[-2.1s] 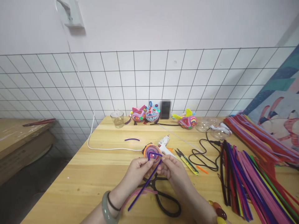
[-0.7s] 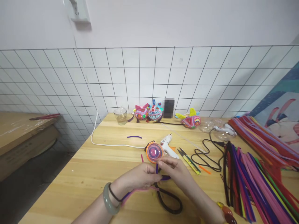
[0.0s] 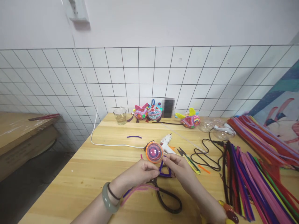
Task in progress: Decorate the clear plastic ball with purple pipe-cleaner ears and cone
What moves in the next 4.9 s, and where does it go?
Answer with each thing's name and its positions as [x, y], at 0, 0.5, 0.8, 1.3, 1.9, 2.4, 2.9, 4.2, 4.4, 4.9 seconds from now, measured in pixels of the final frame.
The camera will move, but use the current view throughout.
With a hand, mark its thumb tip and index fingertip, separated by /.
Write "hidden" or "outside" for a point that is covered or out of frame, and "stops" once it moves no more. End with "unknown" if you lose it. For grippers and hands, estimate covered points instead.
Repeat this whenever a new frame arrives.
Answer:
long purple pipe cleaner: [160, 172] [160, 171] [159, 170] [159, 169] [160, 169] [159, 169] [159, 169] [160, 171] [160, 171] [160, 164]
left hand: [162, 172]/[156, 181] [163, 172]/[159, 180] [162, 169]/[157, 177] [163, 170]/[158, 178] [162, 172]/[160, 178] [162, 169]/[159, 175] [161, 171]/[158, 178] [162, 175]/[158, 180] [162, 172]/[158, 178] [160, 169]/[158, 176]
right hand: [161, 156]/[164, 164] [161, 157]/[162, 165] [163, 154]/[166, 166] [162, 156]/[162, 164] [161, 156]/[166, 166] [166, 152]/[168, 164] [164, 156]/[165, 163] [164, 157]/[167, 166] [165, 156]/[166, 165] [158, 164]/[160, 171]

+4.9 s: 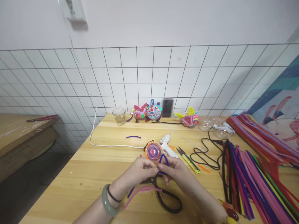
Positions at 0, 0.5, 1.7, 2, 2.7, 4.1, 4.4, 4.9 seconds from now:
long purple pipe cleaner: [160, 164] [160, 167] [157, 162] [157, 162] [148, 153] [137, 145] stops
white hot glue gun: [166, 145] [166, 145] [166, 145] [166, 145] [166, 145] [174, 143] [182, 140] [164, 157]
left hand: [160, 169]/[157, 176] [158, 165]/[156, 162] [158, 160]/[161, 164] [159, 161]/[162, 167] [150, 153]/[150, 156] [140, 145]/[139, 146] [139, 144]/[139, 146] [138, 143]/[138, 145]
right hand: [157, 164]/[160, 171] [159, 166]/[161, 171] [161, 159]/[160, 162] [160, 161]/[159, 165] [165, 154]/[162, 156] [180, 152]/[178, 143] [178, 150]/[178, 143] [162, 168]/[162, 163]

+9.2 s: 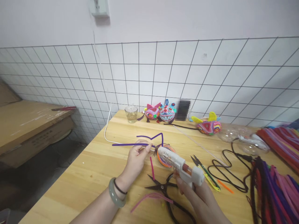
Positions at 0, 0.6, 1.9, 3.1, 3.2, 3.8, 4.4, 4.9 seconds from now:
long purple pipe cleaner: [149, 145] [149, 145] [149, 145] [149, 144] [150, 144] [155, 150] [164, 165] [164, 165]
white hot glue gun: [182, 167] [182, 167] [183, 166] [193, 154] [190, 155] [190, 154] [192, 156] [192, 156]
left hand: [151, 146]/[153, 146] [151, 146]/[153, 146] [151, 145]/[153, 146] [151, 145]/[151, 147] [151, 145]/[151, 146] [157, 152]/[157, 152] [172, 170]/[175, 168] [171, 168]/[172, 168]
right hand: [179, 177]/[175, 172] [178, 177]/[175, 173] [180, 177]/[178, 172] [191, 161]/[189, 157] [191, 161]/[190, 155] [194, 161]/[195, 153] [179, 170]/[174, 166] [176, 177]/[171, 176]

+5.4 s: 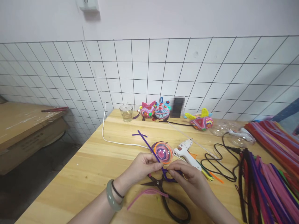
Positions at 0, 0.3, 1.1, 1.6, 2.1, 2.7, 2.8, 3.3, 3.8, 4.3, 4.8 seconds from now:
left hand: [165, 166]/[165, 168] [165, 166]/[165, 168] [165, 165]/[164, 169] [165, 165]/[164, 170] [165, 165]/[166, 168] [165, 166]/[166, 168] [165, 166]/[166, 168] [165, 165]/[165, 168] [166, 170]/[167, 167] [168, 174]/[168, 167] [168, 173]/[168, 168]

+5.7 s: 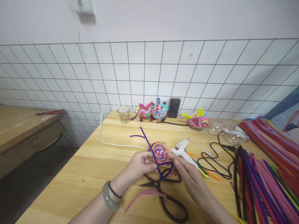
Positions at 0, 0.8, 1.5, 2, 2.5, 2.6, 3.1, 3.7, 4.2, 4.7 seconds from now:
long purple pipe cleaner: [157, 164] [157, 162] [157, 162] [155, 159] [153, 154] [153, 154] [152, 154] [157, 160] [158, 162] [154, 155]
left hand: [162, 167]/[162, 160] [159, 164]/[159, 157] [159, 164]/[159, 157] [159, 161]/[158, 154] [154, 155]/[153, 149] [154, 155]/[153, 149] [154, 155]/[153, 148] [160, 163]/[159, 154] [160, 165]/[161, 154] [155, 157]/[154, 150]
right hand: [174, 161]/[166, 159] [168, 163]/[165, 158] [168, 164]/[166, 160] [171, 160]/[167, 158] [170, 162]/[166, 160] [170, 162]/[166, 161] [166, 165]/[163, 163] [166, 173]/[162, 158] stops

